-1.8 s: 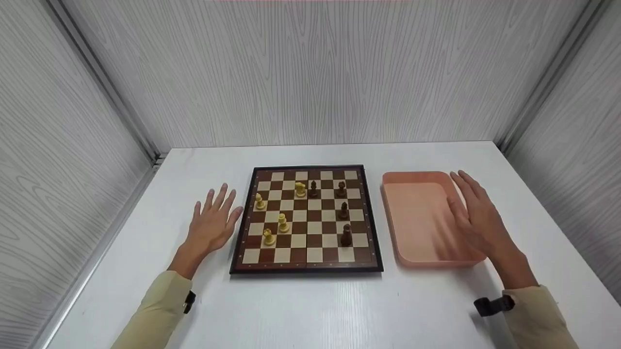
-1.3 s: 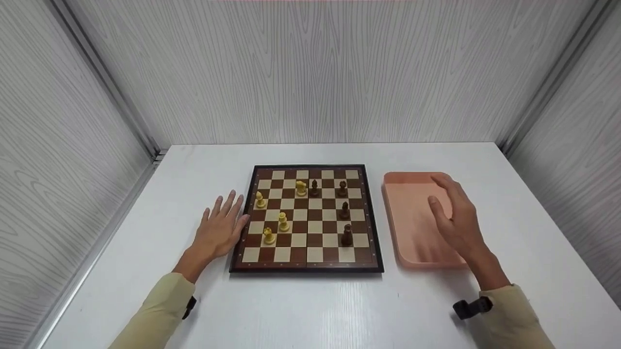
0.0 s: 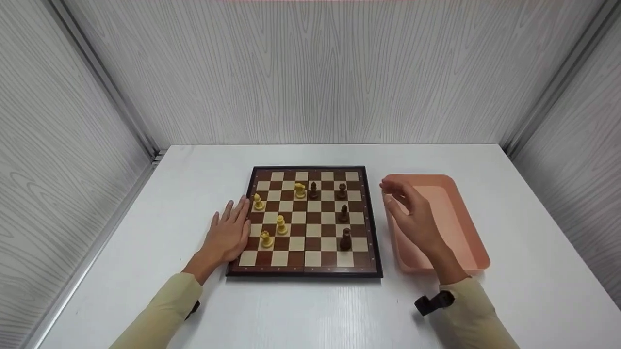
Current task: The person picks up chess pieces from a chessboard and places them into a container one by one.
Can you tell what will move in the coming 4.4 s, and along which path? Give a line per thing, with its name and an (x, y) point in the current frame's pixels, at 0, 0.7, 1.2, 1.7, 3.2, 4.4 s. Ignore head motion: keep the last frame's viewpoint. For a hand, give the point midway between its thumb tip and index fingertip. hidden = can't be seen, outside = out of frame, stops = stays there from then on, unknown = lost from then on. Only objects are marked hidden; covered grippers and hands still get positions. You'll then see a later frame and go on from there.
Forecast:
tall dark brown chess queen: (345, 239) (345, 239) (345, 240) (345, 240) (364, 221) (414, 201)
right hand: (379, 185) (351, 219) (343, 230) (340, 232) (359, 210) (410, 192)

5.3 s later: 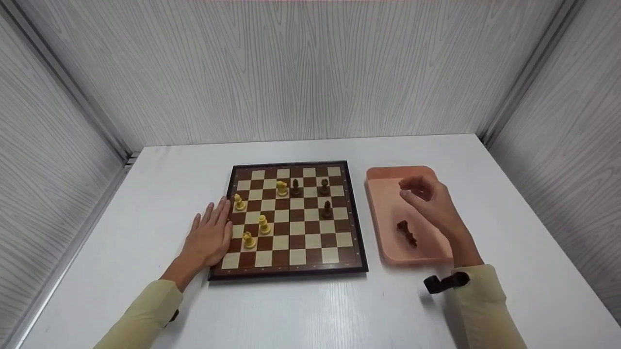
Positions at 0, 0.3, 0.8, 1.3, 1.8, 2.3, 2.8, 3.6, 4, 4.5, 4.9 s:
dark brown chess bishop: (327, 209) (327, 209) (327, 209) (327, 209) (327, 209) (326, 210) (327, 211) (326, 211) (325, 210) (328, 203) (336, 198)
right hand: (397, 183) (389, 186) (366, 190) (346, 193) (331, 195) (322, 197) (322, 200) (322, 199) (322, 195) (324, 191) (333, 187)

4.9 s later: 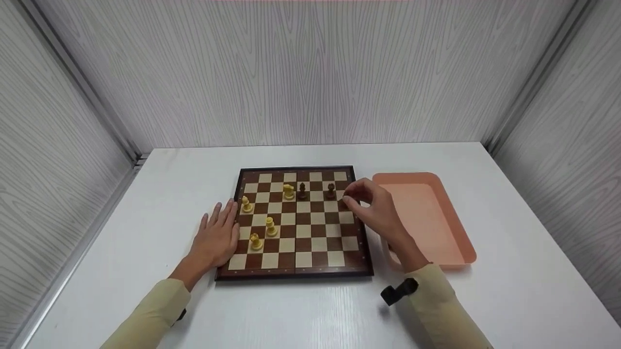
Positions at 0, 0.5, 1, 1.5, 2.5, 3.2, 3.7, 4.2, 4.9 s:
dark brown chess bishop: (343, 202) (363, 194) (384, 190) (392, 192) (387, 230) stops
right hand: (340, 191) (361, 183) (379, 179) (387, 182) (380, 184) (348, 178) (337, 180) (330, 181) (326, 181)

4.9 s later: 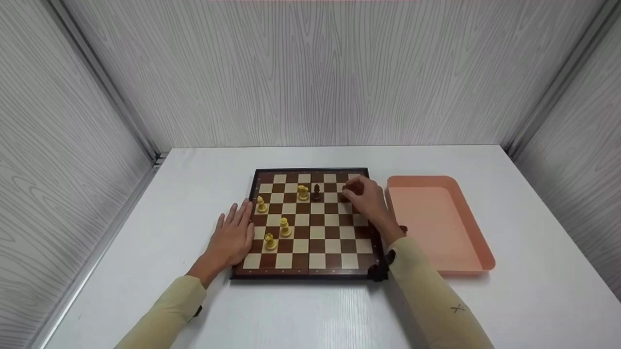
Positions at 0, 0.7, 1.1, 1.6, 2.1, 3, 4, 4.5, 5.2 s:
dark brown chess pawn: (345, 194) (343, 193) (347, 189) (357, 190) (373, 193) (409, 199) (391, 192) stops
right hand: (340, 183) (341, 178) (344, 177) (355, 179) (371, 182) (414, 189) (424, 190) (415, 191) (382, 187)

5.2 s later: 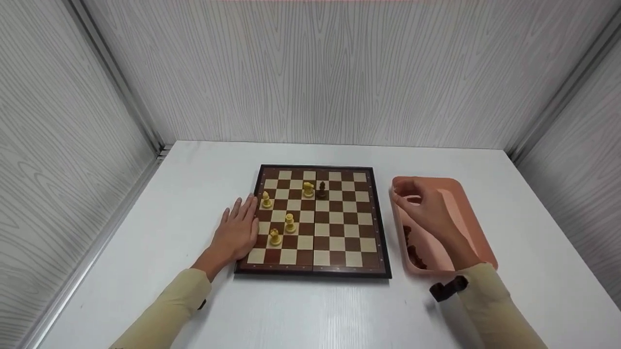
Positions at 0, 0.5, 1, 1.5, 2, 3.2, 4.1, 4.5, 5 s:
right hand: (389, 187) (368, 182) (344, 181) (337, 184) (329, 183) (318, 182) (317, 180) (317, 181) (322, 177)

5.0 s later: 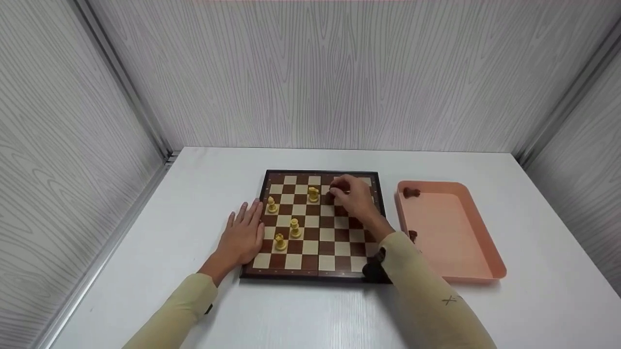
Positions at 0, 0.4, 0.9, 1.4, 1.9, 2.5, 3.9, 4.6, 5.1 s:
dark brown chess bishop: (330, 195) (338, 196) (348, 201) (362, 202) (371, 206) (390, 199) (427, 200) (435, 236) (435, 236)
right hand: (327, 182) (333, 183) (343, 188) (359, 191) (368, 195) (387, 188) (425, 188) (420, 194) (410, 195)

